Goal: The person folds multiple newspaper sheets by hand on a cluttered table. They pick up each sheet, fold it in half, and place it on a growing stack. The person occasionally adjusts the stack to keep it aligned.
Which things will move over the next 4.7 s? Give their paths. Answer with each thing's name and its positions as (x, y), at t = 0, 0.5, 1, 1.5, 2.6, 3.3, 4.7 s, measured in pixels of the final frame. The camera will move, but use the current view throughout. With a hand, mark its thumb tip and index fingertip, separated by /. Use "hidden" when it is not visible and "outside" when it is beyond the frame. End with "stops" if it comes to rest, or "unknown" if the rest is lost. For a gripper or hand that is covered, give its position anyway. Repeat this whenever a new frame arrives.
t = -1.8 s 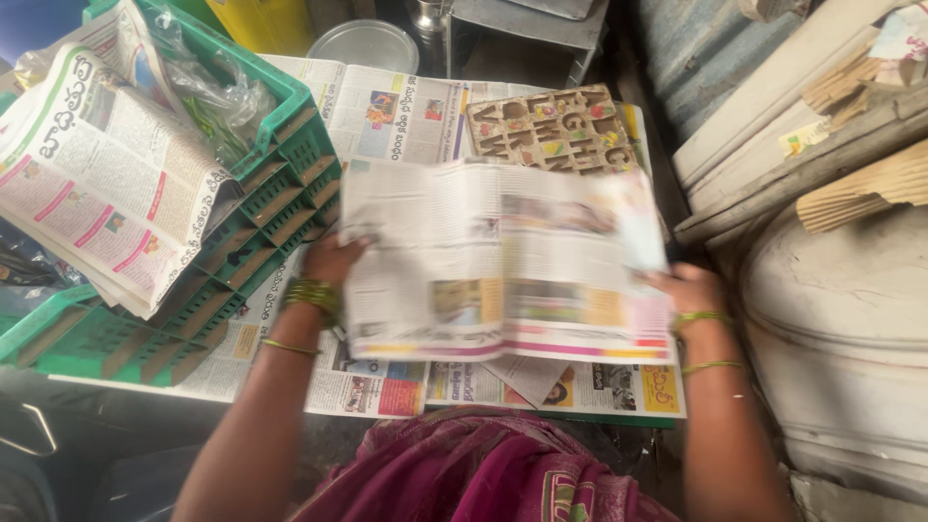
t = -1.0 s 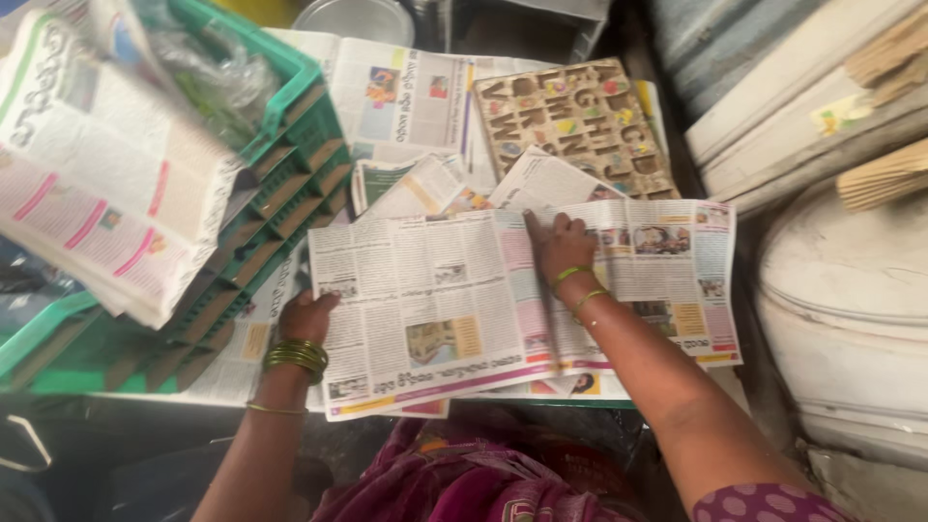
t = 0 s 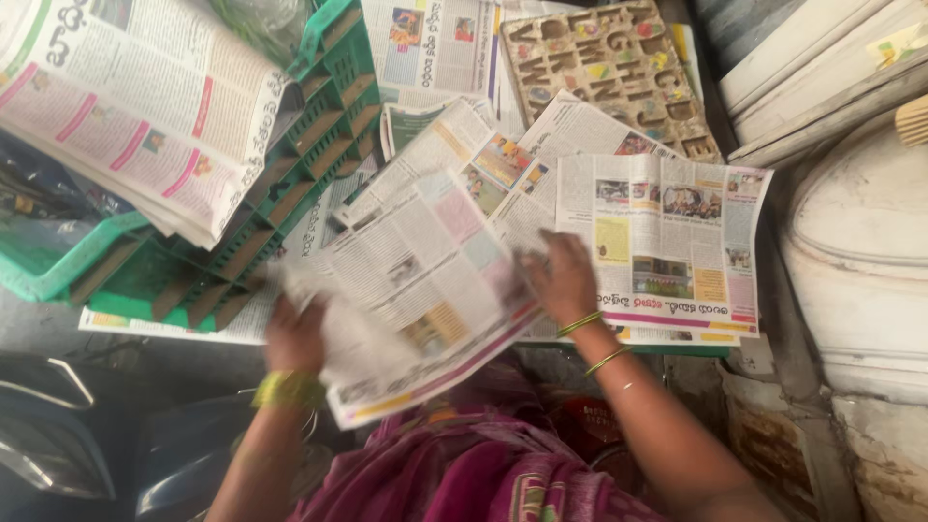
newspaper sheet with purple border: (413, 297) (456, 281) (457, 277) (473, 272) (485, 242) (484, 243) hidden
torn newspaper half with photos: (660, 244) (663, 251) (653, 260) (673, 270) (668, 236) (500, 237) (456, 152)
newspaper sheet with Servo ad: (573, 138) (573, 138) (573, 138) (573, 138) (573, 138) (573, 138) (570, 224)
left hand: (325, 300)/(321, 288) (421, 276)/(398, 260) (440, 293)/(408, 273) (442, 285)/(416, 275) (452, 245)/(431, 247) (472, 259)/(447, 238) (524, 186)/(516, 157)
right hand: (528, 260)/(544, 233) (565, 282)/(582, 261) (556, 270)/(577, 262) (590, 258)/(604, 228) (650, 260)/(665, 218) (538, 251)/(547, 216) (711, 235)/(768, 190)

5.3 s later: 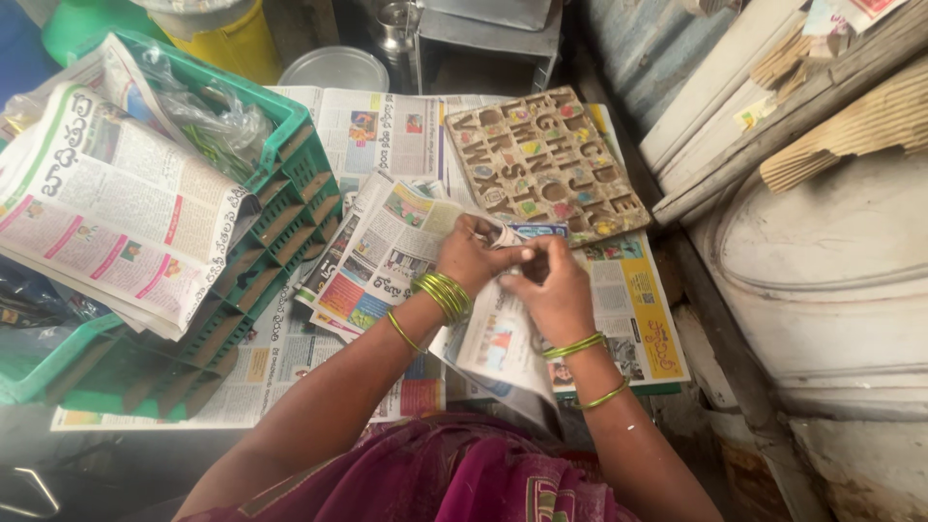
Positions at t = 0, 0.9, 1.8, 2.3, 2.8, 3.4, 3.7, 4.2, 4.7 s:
newspaper sheet with Servo ad: (505, 336) (530, 287) (503, 339) (493, 355) (494, 328) (520, 350) (546, 315) (616, 242) (537, 236)
newspaper sheet with tan ad: hidden hidden hidden hidden hidden hidden hidden (438, 268) (449, 220)
left hand: (527, 256)/(486, 234) (364, 244)/(357, 244) (330, 269)/(339, 262) (331, 269)/(338, 280) (499, 279)/(491, 269) (505, 284)/(498, 281) (410, 276)/(397, 270) (405, 242)/(394, 230) (488, 250)/(477, 239)
right hand: (505, 280)/(527, 255) (676, 306)/(664, 307) (680, 317)/(686, 316) (520, 337)/(524, 328) (506, 290)/(518, 280) (522, 282)/(524, 279) (664, 284)/(666, 284) (682, 254)/(676, 256) (589, 256)/(588, 268)

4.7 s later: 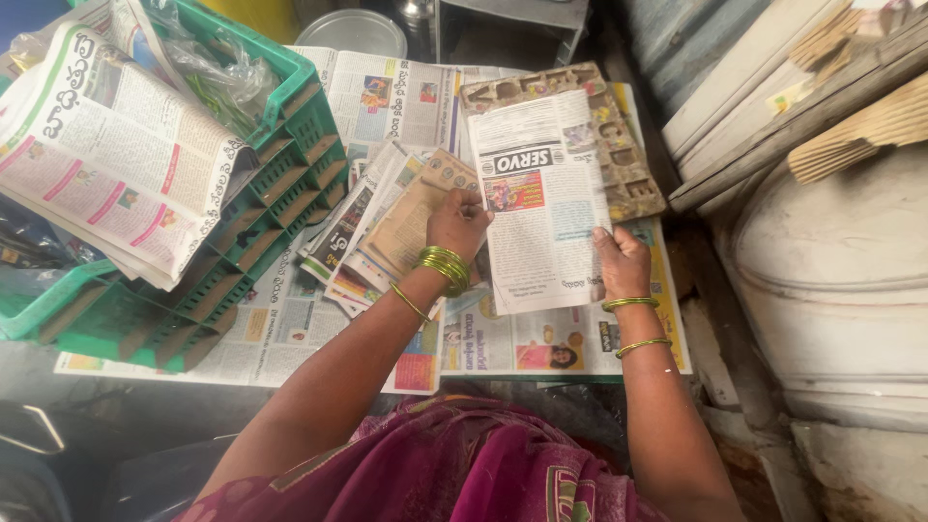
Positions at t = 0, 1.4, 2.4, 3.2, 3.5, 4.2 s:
newspaper sheet with Servo ad: (541, 203) (515, 262) (383, 335) (387, 348) (397, 337) (416, 343)
torn newspaper half with text columns: hidden hidden (609, 286) (608, 297) (564, 293) (557, 315)
left hand: (490, 217)/(480, 205) (357, 249)/(351, 240) (287, 368)/(279, 369) (425, 309)/(416, 302) (380, 359)/(325, 329) (387, 351)/(345, 325)
right hand: (594, 230)/(591, 242) (668, 236)/(672, 222) (556, 231)/(541, 201) (545, 316)/(566, 298) (570, 322)/(571, 286) (545, 329)/(562, 297)

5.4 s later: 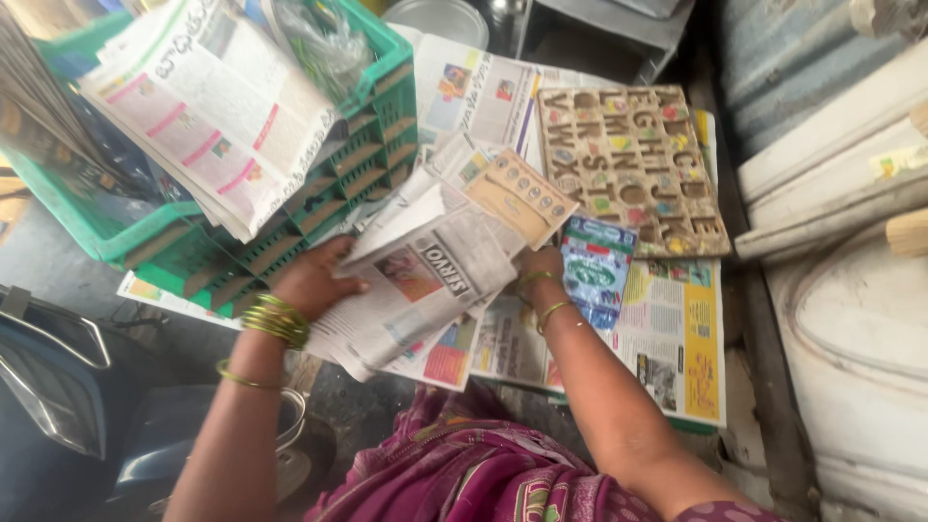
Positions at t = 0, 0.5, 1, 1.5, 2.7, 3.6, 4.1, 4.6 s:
newspaper sheet with Servo ad: (413, 283) (467, 207) (456, 207) stops
newspaper sheet with tan ad: (515, 200) (685, 224) (618, 243) (627, 261) (564, 306) (404, 330) (319, 353) (369, 317)
torn newspaper half with film pictures: hidden hidden hidden hidden hidden (621, 374) (598, 380) (628, 352)
stack of folded newspaper pieces: (423, 261) (462, 224) (453, 218) stops
left hand: (367, 290)/(352, 241) (434, 201)/(422, 171) (560, 243)/(556, 234) (503, 212)/(500, 196) (381, 207)/(377, 207) (301, 324)/(306, 327) (181, 387)/(194, 396) (338, 250)/(349, 263)
right hand: (522, 243)/(528, 245) (704, 224)/(715, 223) (704, 229)/(707, 241) (714, 241)/(716, 257) (792, 332)/(830, 316) (571, 286)/(561, 249) (579, 292)/(562, 255) (472, 311)/(488, 273)

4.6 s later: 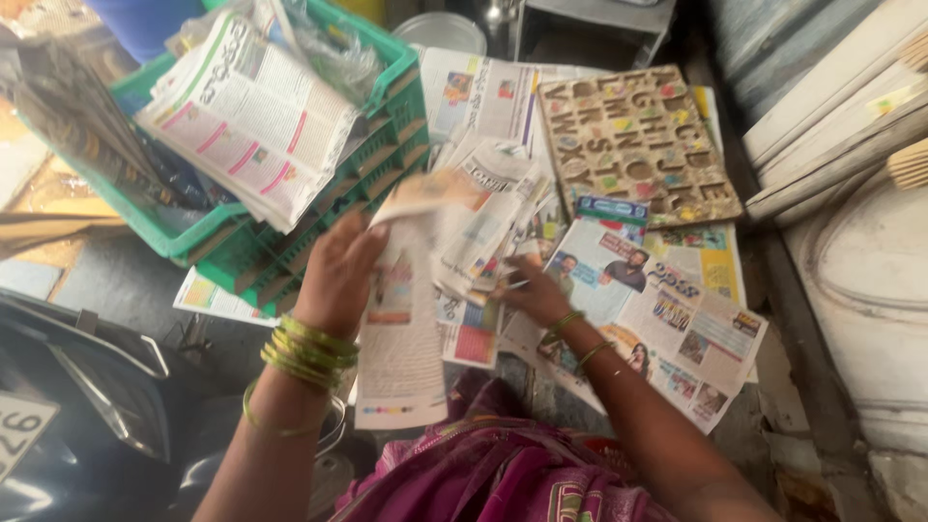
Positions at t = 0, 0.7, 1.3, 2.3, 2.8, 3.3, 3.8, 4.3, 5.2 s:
newspaper sheet with tan ad: (403, 297) (532, 201) (556, 236) (489, 226) (482, 232) hidden hidden hidden hidden
torn newspaper half with film pictures: (652, 319) (659, 339) (647, 346) (596, 320) (580, 321) (560, 212) (521, 230) hidden hidden
stack of folded newspaper pieces: (486, 210) (486, 210) (486, 210) (479, 223) (469, 228) (456, 242) (496, 229) (511, 172) (528, 225)
left hand: (372, 233)/(382, 244) (483, 158)/(467, 151) (568, 215)/(565, 212) (453, 219)/(447, 205) (449, 238)/(419, 189) (465, 258)/(433, 251) (479, 226)/(439, 213) (467, 201)/(465, 165) (517, 284)/(447, 241)
right hand: (497, 297)/(508, 262) (583, 266)/(583, 268) (624, 289)/(628, 287) (626, 352)/(660, 352) (618, 355)/(631, 356) (611, 237)/(625, 194) (535, 229)/(575, 204) (550, 209)/(552, 189) (543, 235)/(543, 214)

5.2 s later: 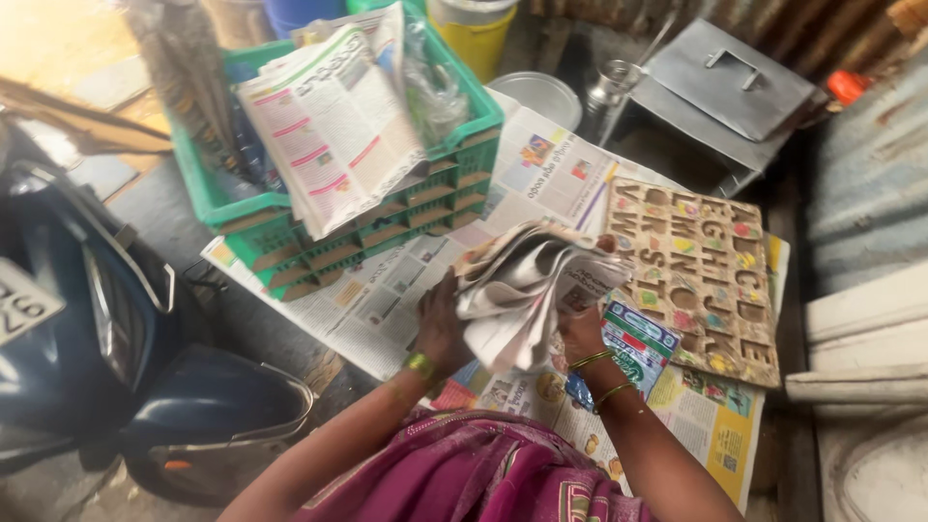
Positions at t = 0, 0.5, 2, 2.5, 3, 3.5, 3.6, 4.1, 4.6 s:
stack of folded newspaper pieces: (529, 290) (479, 192) outside outside outside (171, 6) (188, 19) (180, 67) (180, 67)
folded newspapers with pink boxes: (334, 128) (334, 128) (334, 128) (334, 128) (334, 128) (334, 128) (334, 128) (336, 94) (470, 215)
bundle of worn brownish papers: (188, 80) (188, 80) (245, 127) (254, 118) (233, 84) (219, 67) (211, 76) (190, 103) (190, 103)
left hand: (498, 340)/(447, 271) (412, 251)/(337, 188) (140, 75)/(183, 70) (165, 52)/(170, 55) outside/(144, 5) outside (111, 3)/outside (282, 167)/(257, 154) (445, 231)/(441, 215)
right hand: (545, 302)/(553, 281) (524, 247)/(540, 202) outside (193, 5)/(239, 31) (142, 24)/(161, 23) (126, 0)/(146, 11) outside (382, 74)/(402, 46) (522, 296)/(537, 217)

